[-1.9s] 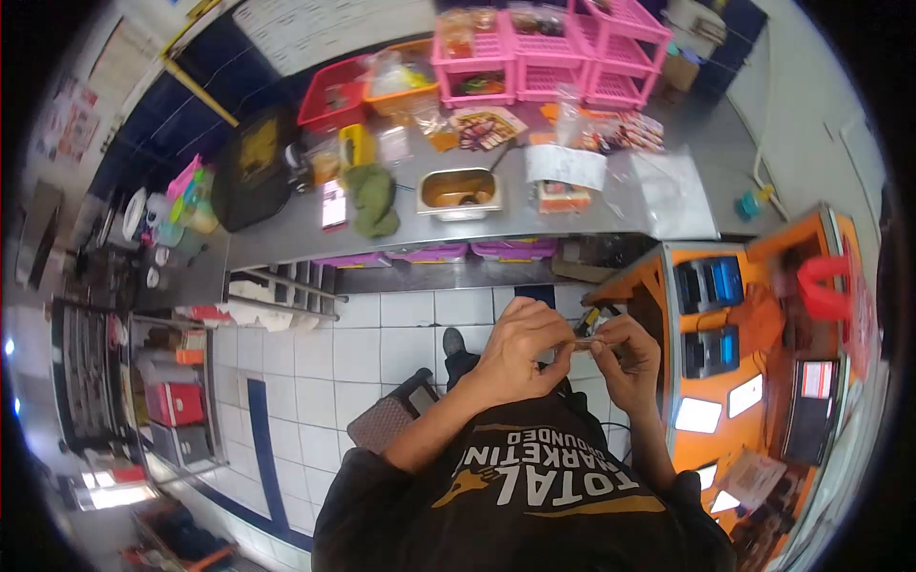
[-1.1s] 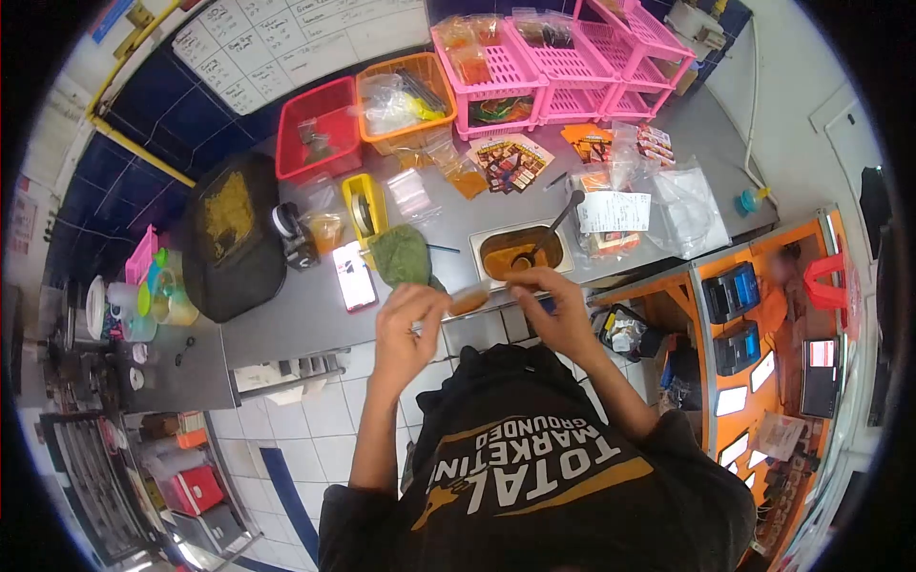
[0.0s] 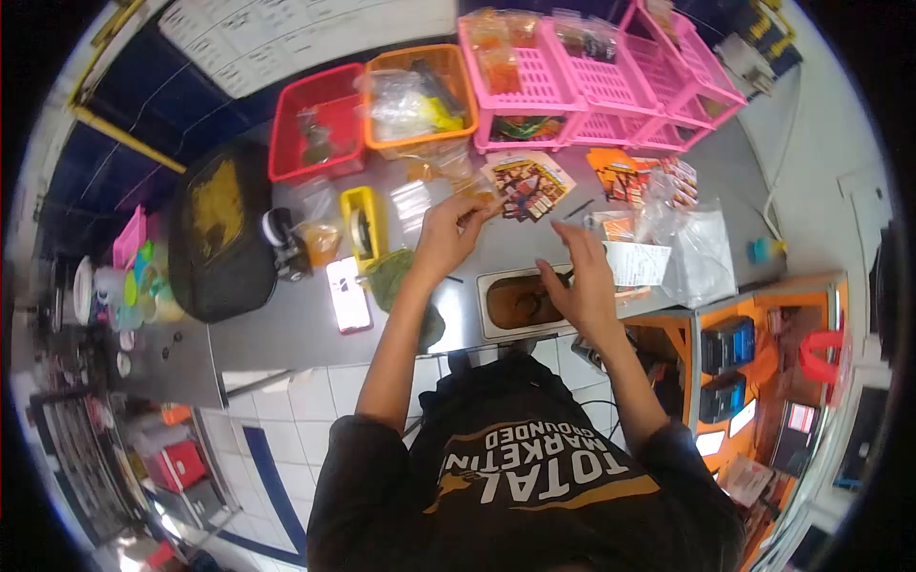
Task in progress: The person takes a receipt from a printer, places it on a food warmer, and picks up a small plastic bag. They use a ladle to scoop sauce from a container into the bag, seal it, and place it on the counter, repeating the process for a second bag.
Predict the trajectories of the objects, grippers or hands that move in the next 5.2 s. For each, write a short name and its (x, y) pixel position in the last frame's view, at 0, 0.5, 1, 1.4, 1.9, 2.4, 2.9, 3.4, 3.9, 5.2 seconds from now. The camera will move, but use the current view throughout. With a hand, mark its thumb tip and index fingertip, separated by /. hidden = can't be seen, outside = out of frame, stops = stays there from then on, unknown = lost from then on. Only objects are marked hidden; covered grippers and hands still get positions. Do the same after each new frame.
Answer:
small filled sauce bag: (485, 204) (393, 250) (395, 265) (402, 276) (365, 289) (308, 282) (318, 285) (321, 282) (318, 280) (307, 221)
smartphone with lit screen: (348, 295) (346, 293) (347, 289) (332, 307) (279, 326) (279, 335) stops
clear bag of orange sauce packets: (318, 233) (318, 233) (318, 233) (318, 233) (318, 233) (323, 243) (341, 243) (332, 243) (323, 244) (326, 239)
left hand: (483, 216)/(483, 208) (324, 278)/(319, 277) (355, 317)/(326, 301) (335, 329)/(309, 310) (287, 337)/(260, 322) (294, 256)/(291, 246) (322, 236)/(321, 232) (332, 229)/(332, 226) (305, 235)/(306, 227) (306, 225)/(311, 216)
right hand: (547, 257)/(554, 227) (407, 250)/(407, 244) (409, 264)/(412, 257) (415, 278)/(418, 271) (380, 286)/(380, 280) (314, 279)/(318, 274) (322, 285)/(327, 282) (322, 286)/(332, 284) (321, 282)/(329, 280) (304, 242)/(305, 230)

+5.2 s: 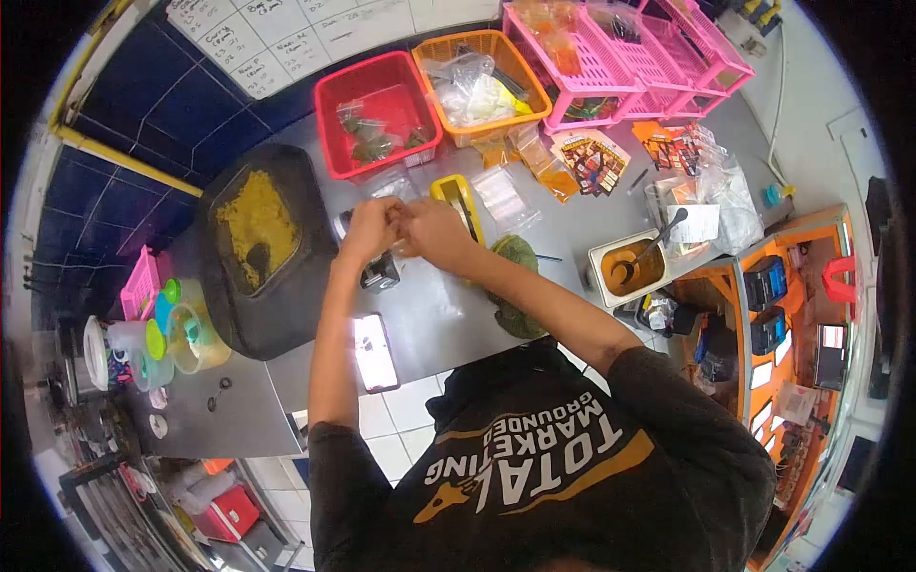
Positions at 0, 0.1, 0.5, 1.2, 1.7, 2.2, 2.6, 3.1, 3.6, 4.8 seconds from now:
small filled sauce bag: (399, 217) (401, 220) (403, 240) hidden hidden hidden hidden hidden hidden hidden
clear bag of orange sauce packets: (402, 239) (404, 238) (409, 249) (424, 313) (471, 335) (525, 359) (456, 378) (408, 372) (411, 248) hidden
green cloth: (517, 283) (517, 283) (517, 283) (515, 278) (537, 353) (540, 330) (522, 349) (418, 265) (511, 288) (528, 292)
left hand: (397, 222)/(401, 212) (394, 222)/(398, 214) (390, 239)/(390, 231) (413, 316)/(413, 312) (507, 358)/(507, 356) (519, 366)/(525, 357) (443, 387)/(450, 383) (387, 383)/(389, 385) (407, 241)/(404, 236) (519, 430)/(513, 429)
right hand: (402, 241)/(402, 228) (402, 237)/(399, 220) (409, 240)/(405, 234) (517, 300)/(533, 261) (542, 352)/(536, 322) (539, 301)/(507, 313) (509, 329)/(501, 331) (411, 285)/(401, 258) (523, 308)/(513, 278) (518, 370)/(516, 368)

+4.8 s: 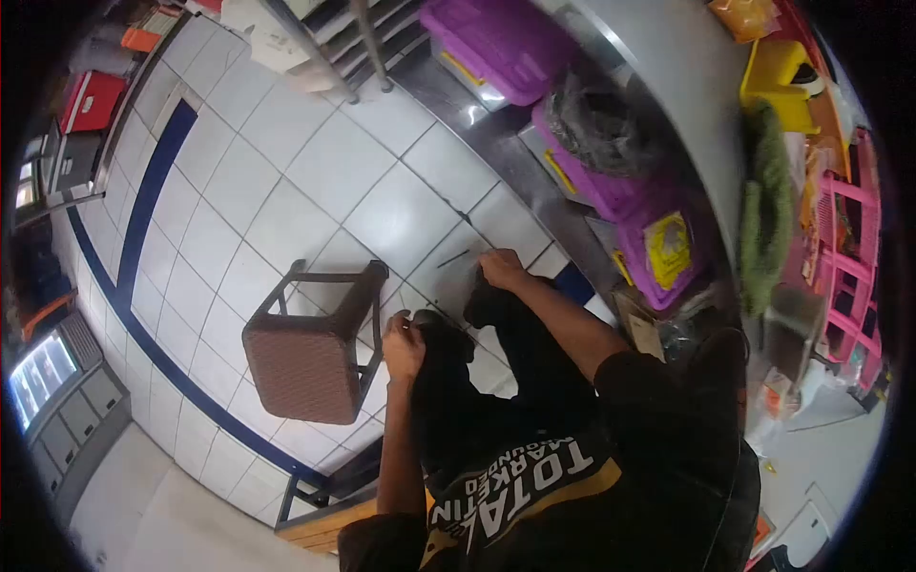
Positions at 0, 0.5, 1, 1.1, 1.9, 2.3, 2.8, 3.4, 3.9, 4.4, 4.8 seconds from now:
thin blue stick: (454, 259) (452, 257) (432, 256) (438, 266) (542, 430) (591, 508) hidden hidden hidden hidden hidden
left hand: (412, 324)/(407, 314) (405, 273)/(398, 267) (407, 295)/(402, 292) (417, 317)/(413, 311) outside/(430, 556) outside/(474, 552) (625, 556)/(622, 546) (601, 505)/(595, 484) (794, 191)/(774, 198) outside (753, 8)/(747, 21)
right hand: (484, 266)/(484, 262) (444, 265)/(445, 262) (433, 274)/(438, 270) (473, 342)/(473, 336) unknown

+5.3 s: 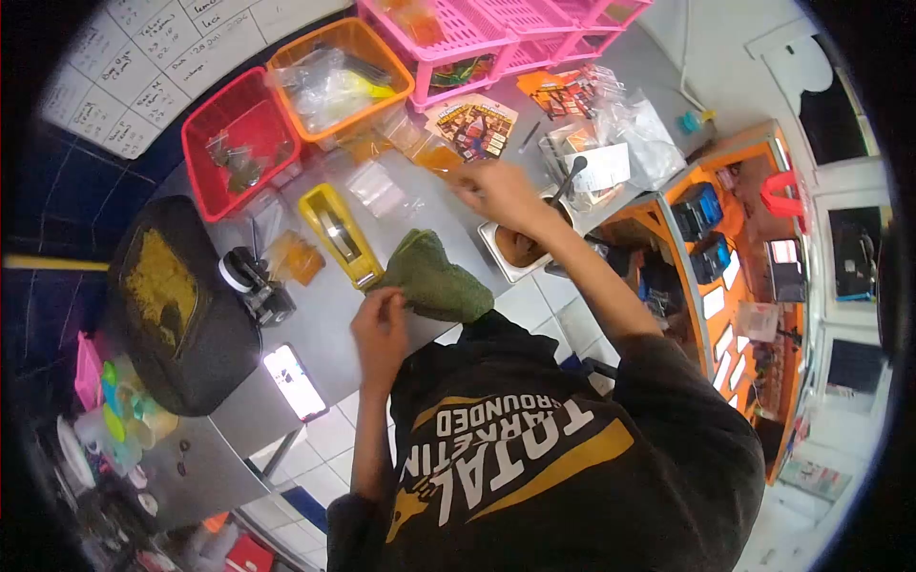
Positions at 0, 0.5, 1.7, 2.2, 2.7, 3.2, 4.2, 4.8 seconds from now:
small clear zip bag: hidden (404, 217) (416, 225) (459, 257) (491, 302) (493, 317) (519, 302) (596, 314)
left hand: (392, 299)/(395, 293) (414, 228)/(400, 224) (400, 227)/(403, 222) (462, 254)/(469, 261) (513, 306)/(522, 307) (516, 319)/(521, 327) (504, 317)/(501, 296) (553, 331)/(560, 331)
right hand: (462, 191)/(462, 186) (408, 202)/(402, 197) (420, 217)/(420, 211) (478, 248)/(472, 240) (516, 299)/(510, 291) (519, 308)/(517, 312) (525, 288)/(526, 273) (592, 270)/(566, 259)

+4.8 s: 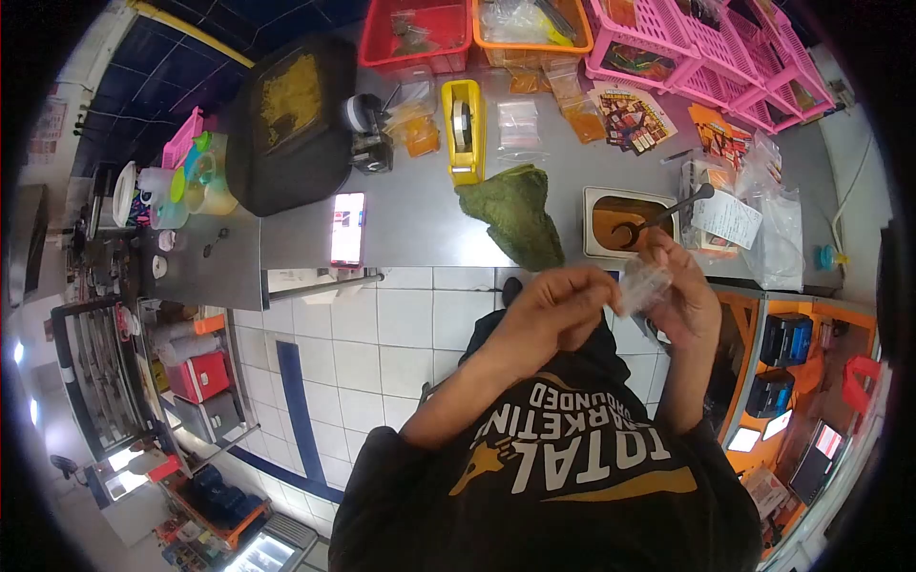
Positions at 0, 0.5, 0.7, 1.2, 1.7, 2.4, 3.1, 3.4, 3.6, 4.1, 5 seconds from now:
small clear zip bag: (641, 286) (602, 260) (617, 247) (624, 267) (601, 260) (575, 254) (571, 249) (574, 235) (592, 226) (635, 216) (629, 217)
black-handled ladle: (663, 216) (663, 216) (663, 216) (663, 216) (663, 216) (662, 215) (639, 250) (642, 250) (662, 246) (709, 239) (703, 261)
left hand: (590, 276)/(597, 284) (592, 248)/(570, 257) (606, 256)/(593, 251) (617, 285)/(621, 254) (622, 297)/(639, 265) (576, 267)/(576, 235) (573, 261)/(572, 229) (581, 249)/(577, 216) (597, 238)/(595, 207) (643, 227)/(641, 196) (645, 223)/(637, 195)
right hand: (661, 255)/(643, 231) (605, 279)/(637, 276) (617, 236)/(646, 236) (617, 236)/(625, 227) (633, 266)/(611, 256) (685, 201)/(687, 218) (673, 258)/(662, 251) (692, 267)/(678, 261) (714, 273)/(697, 266) (764, 277)/(746, 263) (737, 304)/(736, 291)

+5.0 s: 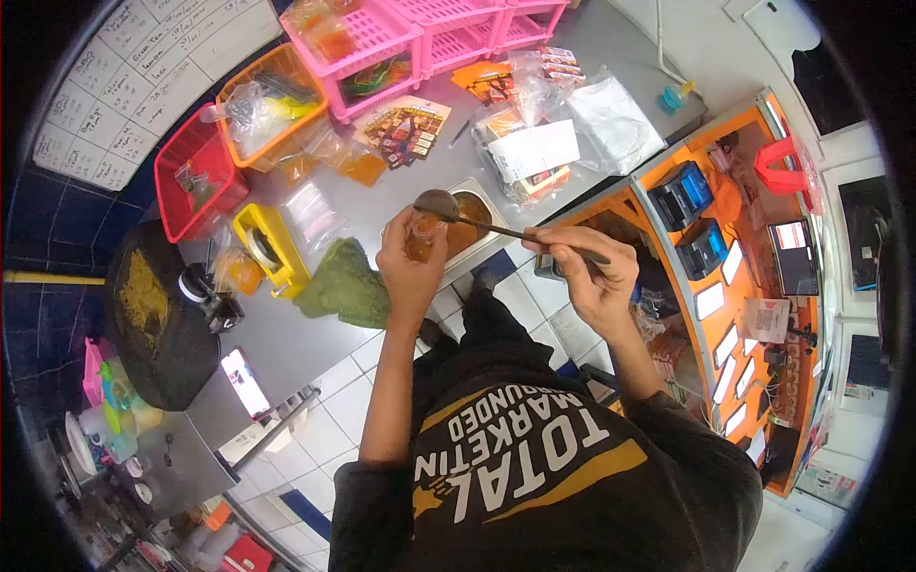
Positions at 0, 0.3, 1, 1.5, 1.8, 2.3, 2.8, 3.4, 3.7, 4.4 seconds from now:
small clear zip bag: (421, 235) (422, 236) (411, 282) (408, 325) (411, 330) (394, 344) (316, 364) (350, 388) (313, 375) (240, 367)
black-handled ladle: (498, 229) (518, 207) (479, 217) stops
left hand: (439, 229)/(416, 210) (438, 231)/(416, 211) (422, 291)/(400, 268) (386, 329)/(399, 318) (388, 330)/(401, 323) (379, 346)/(377, 344) (311, 381)/(285, 372) (347, 383)/(345, 381) (320, 369)/(316, 363) (247, 368)/(241, 356)
right hand: (549, 246)/(539, 235) (579, 215)/(565, 206) (428, 285)/(417, 288) (412, 312)/(412, 314) (411, 320)/(411, 322) (397, 328)/(398, 329) (321, 333)/(325, 324) (341, 376)/(331, 369) (318, 364)/(312, 361) (245, 348)/(236, 342)

